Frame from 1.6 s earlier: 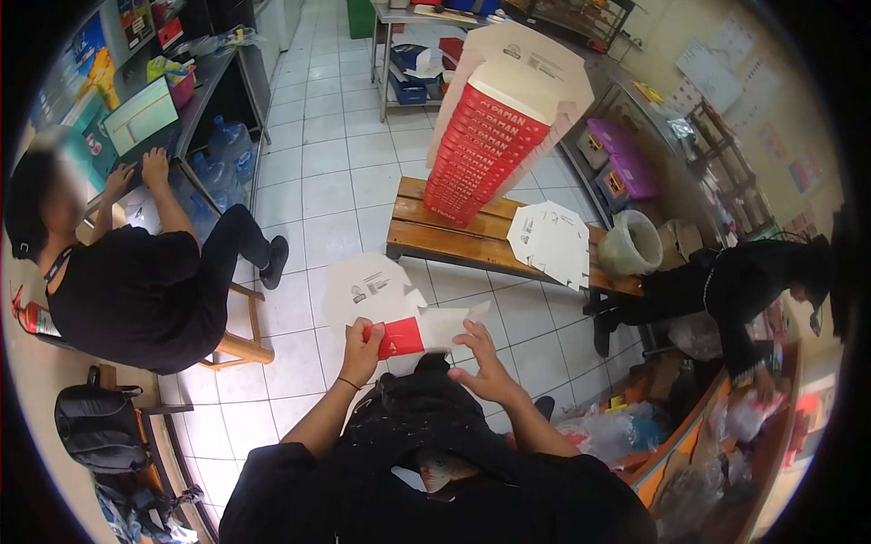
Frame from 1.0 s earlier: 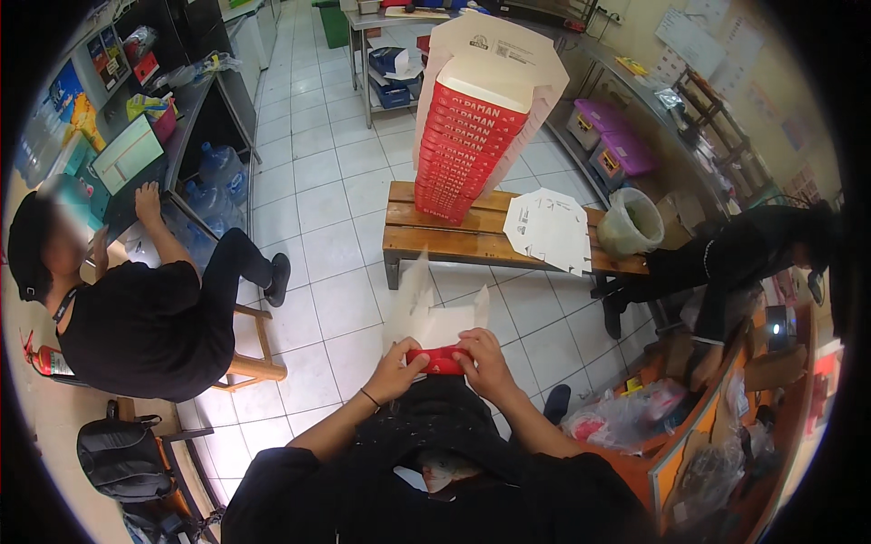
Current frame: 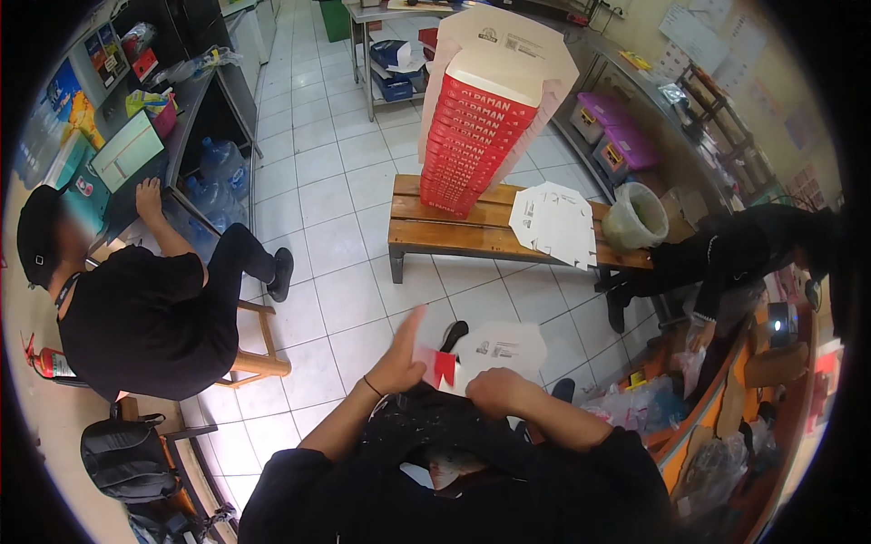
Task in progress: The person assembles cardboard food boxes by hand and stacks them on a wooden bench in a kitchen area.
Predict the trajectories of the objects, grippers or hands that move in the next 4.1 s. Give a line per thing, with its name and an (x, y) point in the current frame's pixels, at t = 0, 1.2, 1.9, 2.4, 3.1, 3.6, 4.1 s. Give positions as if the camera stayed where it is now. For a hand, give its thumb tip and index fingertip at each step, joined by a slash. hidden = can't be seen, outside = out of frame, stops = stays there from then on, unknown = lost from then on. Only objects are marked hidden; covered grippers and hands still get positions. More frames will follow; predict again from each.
red and white cardboard food box: (467, 366) (468, 381) (443, 359) (444, 368) (423, 326) (533, 81) (496, 72)
left hand: (415, 349)/(416, 305) (437, 360)/(431, 350) (432, 355)/(431, 363) (433, 366)/(427, 377) (425, 337)/(417, 342) (450, 117)/(457, 104) (467, 88)/(469, 81)
right hand: (481, 399)/(480, 396) (456, 375)/(458, 383) (471, 343)/(469, 330) (457, 365)/(458, 339) (443, 334)/(433, 315) (556, 118)/(585, 83) (526, 106)/(529, 105)

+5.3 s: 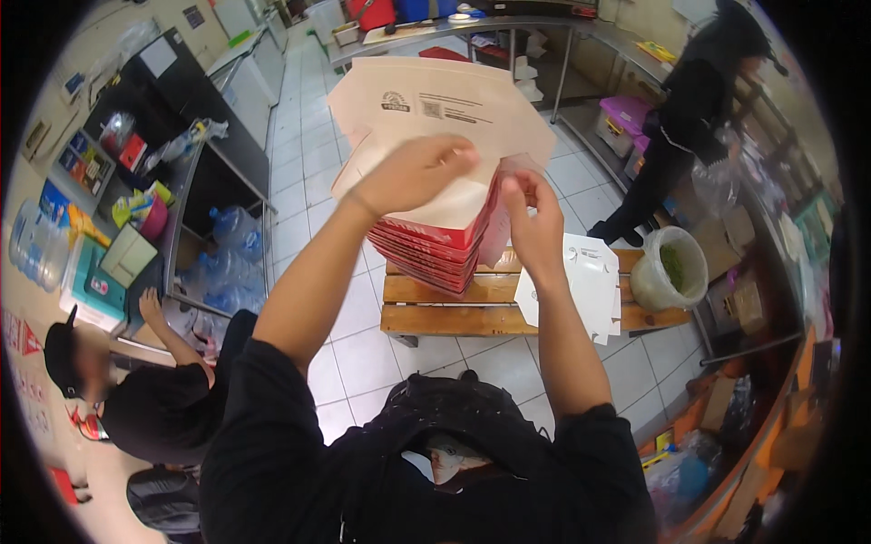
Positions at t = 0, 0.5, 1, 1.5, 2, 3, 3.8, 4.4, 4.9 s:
red and white cardboard food box: (442, 190) (406, 181) (406, 181) (406, 181) (406, 181) hidden hidden hidden hidden
left hand: (461, 154)/(455, 155) (326, 338)/(325, 339) (366, 465)/(366, 467) (378, 484)/(377, 484) (383, 477)/(382, 479) (451, 480)/(426, 475) (456, 469)/(431, 462) stops
right hand: (504, 185)/(506, 175) (468, 255)/(479, 213) (475, 251)/(537, 185) (468, 250)/(521, 193) (461, 262)/(496, 206) (471, 277)/(497, 239) (462, 283)/(482, 249) (471, 286)/(488, 262) (465, 289)/(484, 264)

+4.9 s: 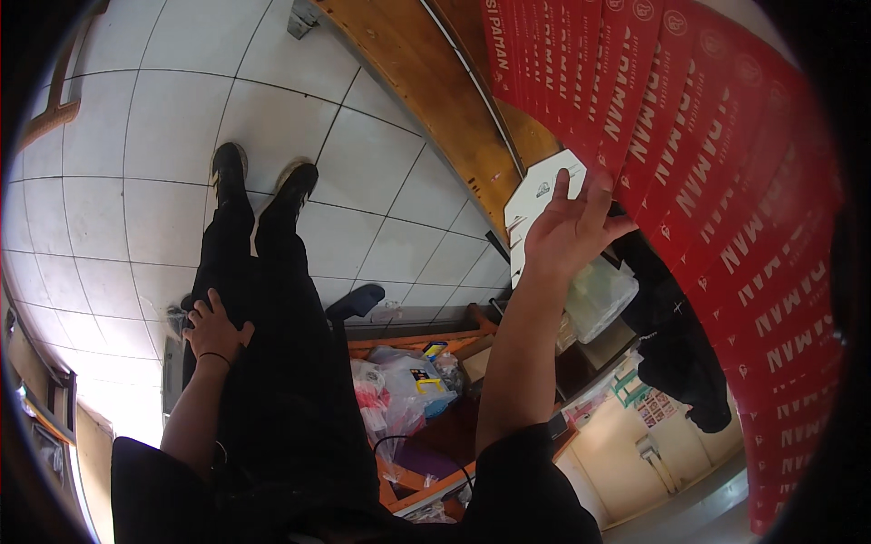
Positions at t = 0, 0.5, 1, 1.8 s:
right hand: (600, 173)/(646, 184) (573, 147)/(626, 157) (554, 138)/(594, 141) (536, 115)/(582, 110)

